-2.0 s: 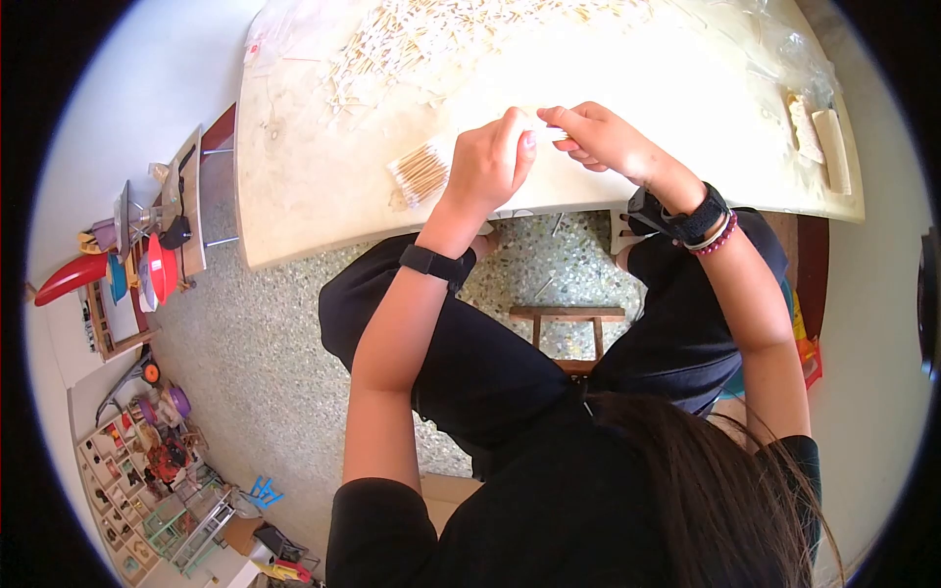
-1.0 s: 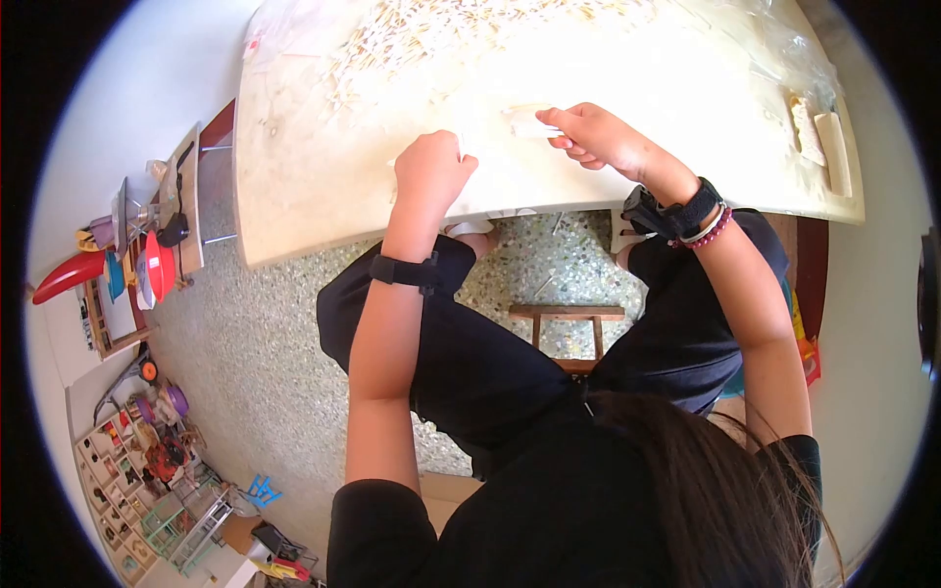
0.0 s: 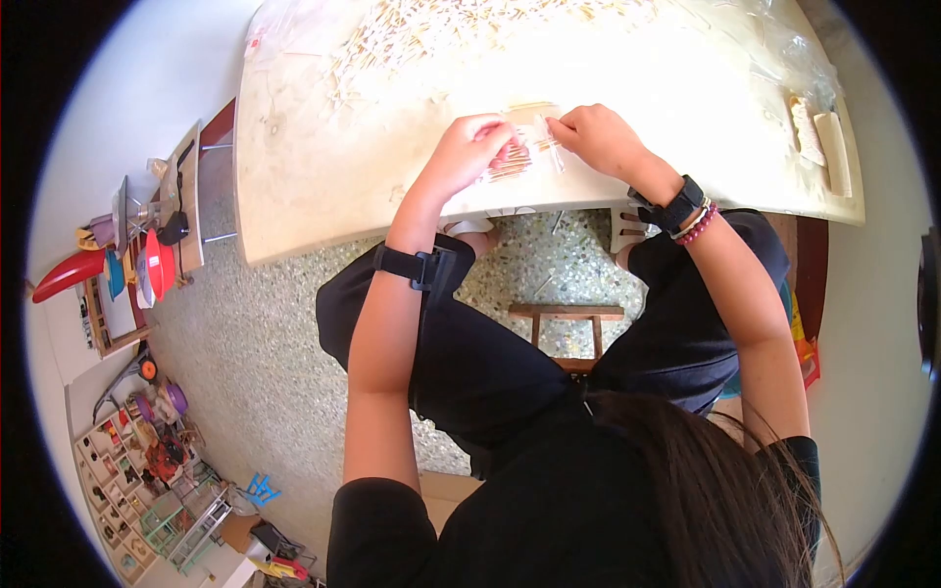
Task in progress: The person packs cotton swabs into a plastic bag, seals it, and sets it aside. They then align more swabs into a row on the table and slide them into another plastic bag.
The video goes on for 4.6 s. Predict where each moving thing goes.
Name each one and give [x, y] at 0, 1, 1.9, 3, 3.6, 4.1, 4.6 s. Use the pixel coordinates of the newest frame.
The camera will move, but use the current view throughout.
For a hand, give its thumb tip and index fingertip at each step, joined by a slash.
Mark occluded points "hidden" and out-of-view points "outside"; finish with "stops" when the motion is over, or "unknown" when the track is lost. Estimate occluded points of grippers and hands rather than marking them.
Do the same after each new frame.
clear zip bag filled with cotton swabs: [507, 156] [517, 146] [531, 151] stops
left hand: [513, 134]/[516, 144] [529, 159]/[515, 155] [552, 181]/[512, 119] [547, 181]/[509, 122] unknown
right hand: [550, 122]/[571, 142] [537, 127]/[559, 148] [568, 154]/[552, 137] [548, 145]/[547, 146] [539, 136]/[548, 146] [554, 149]/[566, 167] [541, 158]/[546, 158]

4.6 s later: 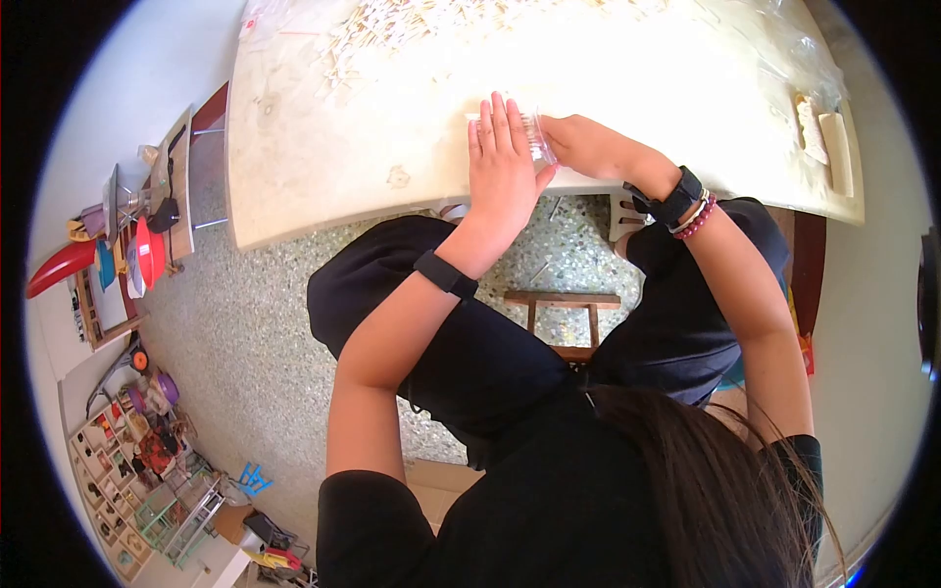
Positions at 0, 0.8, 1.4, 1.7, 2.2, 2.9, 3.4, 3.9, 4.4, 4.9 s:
clear zip bag filled with cotton swabs: [532, 138] [528, 138] [511, 136] [507, 122] [557, 136] [545, 147] [548, 146] [571, 141] [535, 102] [522, 82]
left hand: [552, 162]/[509, 103] [552, 163]/[509, 104] [511, 169]/[501, 104] [527, 157]/[519, 118] [602, 146]/[591, 125] [593, 150]/[577, 116] [594, 156]/[582, 122] [603, 162]/[598, 137] [541, 90]/[532, 67] [463, 51]/[507, 43]
right hand: [547, 142]/[552, 142] [544, 143]/[554, 156] [547, 129]/[546, 142] [543, 115]/[520, 101] [548, 64]/[527, 51] [519, 93]/[523, 94] [525, 98]/[532, 108] [540, 68]/[529, 79] [557, 77]/[534, 63] [548, 89]/[527, 62]

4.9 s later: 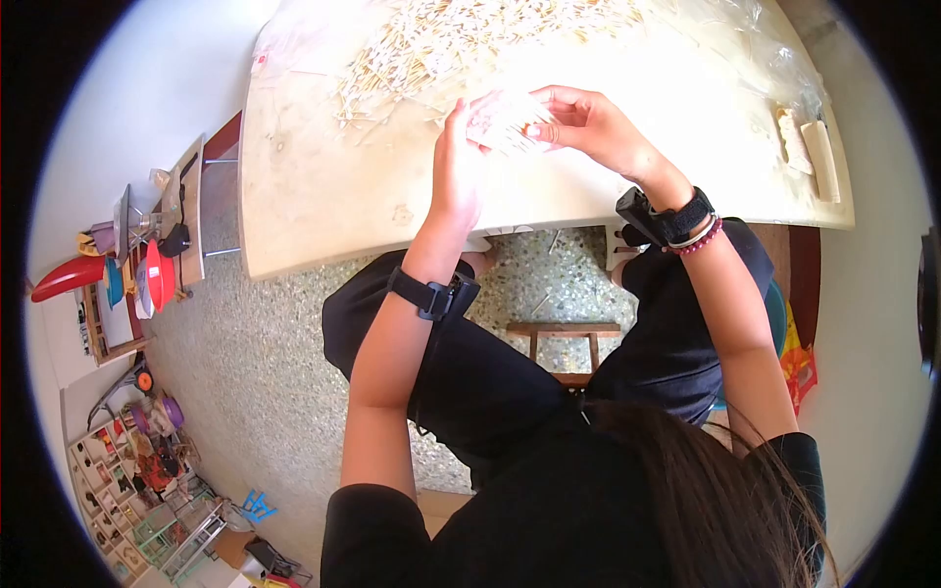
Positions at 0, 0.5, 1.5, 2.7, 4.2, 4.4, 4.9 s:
clear zip bag filled with cotton swabs: [510, 125] [521, 130] [543, 219] [536, 122] [517, 140] stops
left hand: [457, 99]/[497, 88] [500, 116]/[516, 99] [410, 105]/[510, 82] [536, 142]/[528, 113] [500, 125]/[498, 123] stops
right hand: [532, 131]/[515, 106] [526, 126]/[508, 115] [523, 212]/[477, 158] [547, 99]/[533, 103] [545, 118]/[546, 121] [547, 117]/[546, 119] [540, 123]/[534, 123]

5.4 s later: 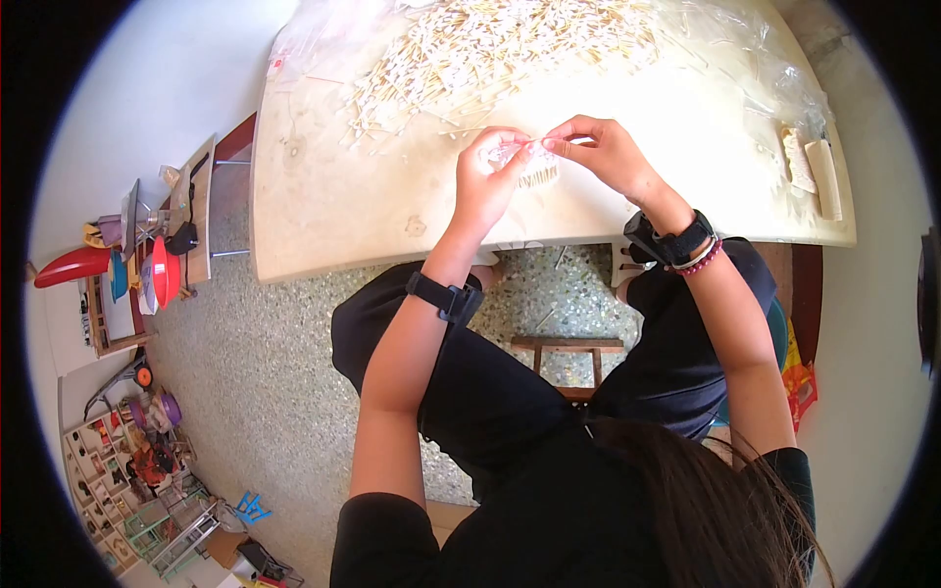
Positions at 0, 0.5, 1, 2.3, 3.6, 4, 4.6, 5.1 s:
clear zip bag filled with cotton swabs: [534, 165] [533, 166] [534, 134] outside outside outside stops
left hand: [530, 149]/[527, 142] [532, 152]/[524, 145] [500, 132]/[478, 133] outside outside outside outside outside
right hand: [550, 145]/[548, 144] [550, 148]/[548, 143] [555, 115]/[550, 118] [483, 153]/[481, 103] [425, 150]/[407, 111] [428, 147]/[413, 106] stops

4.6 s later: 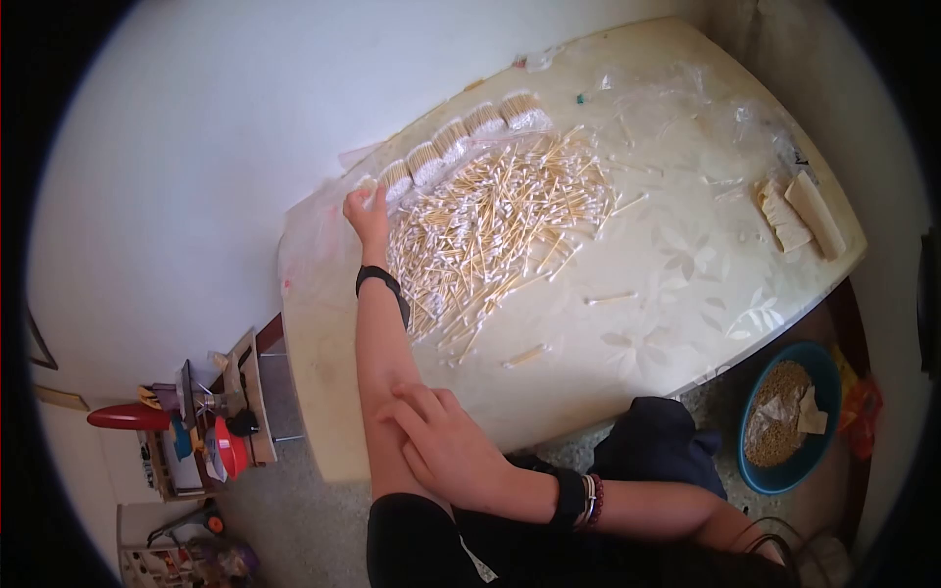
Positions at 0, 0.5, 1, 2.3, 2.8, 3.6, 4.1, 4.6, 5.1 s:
empty clear zip bag: hidden hidden hidden hidden hidden hidden [610, 138] [617, 103] [462, 376]
left hand: [384, 190]/[366, 191] [382, 196]/[352, 188] [382, 196]/[349, 197] [498, 180]/[474, 159] [534, 154]/[523, 132] [593, 161]/[585, 155] [619, 158]/[611, 146] [566, 104]/[580, 112] [464, 308]/[456, 340]

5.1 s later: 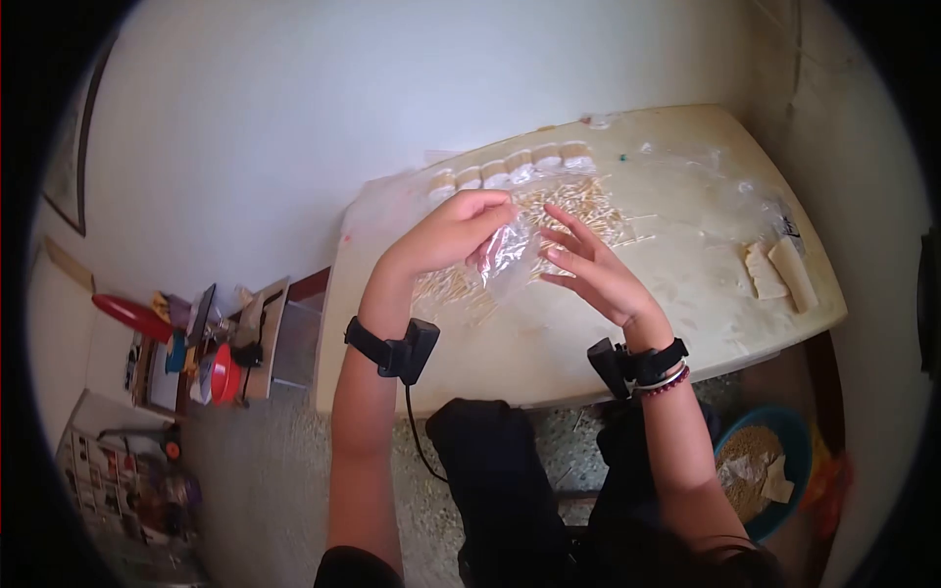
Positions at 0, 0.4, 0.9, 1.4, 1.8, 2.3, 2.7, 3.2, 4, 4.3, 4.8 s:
empty clear zip bag: [503, 253] [493, 282] [495, 296] [480, 306] [488, 315] [494, 326] [486, 345] [473, 349] [472, 351] [475, 320] [451, 327]
left hand: [516, 213]/[507, 231] [446, 235]/[449, 219] [452, 283]/[451, 261] [443, 298]/[442, 281] [495, 323]/[480, 318] [481, 330]/[489, 327] [472, 335]/[471, 332] [453, 326]/[449, 329] [466, 331]/[466, 317] [448, 307]/[446, 286] [424, 336]/[427, 309]
right hand: [549, 247]/[562, 201] [540, 285]/[522, 245] [532, 274]/[531, 241] [510, 292]/[510, 265] [490, 306]/[492, 282] [500, 320]/[497, 277] [491, 315]/[482, 297] [493, 324]/[490, 321] [477, 342]/[472, 335] [475, 331]/[465, 328] [483, 306]/[477, 317]

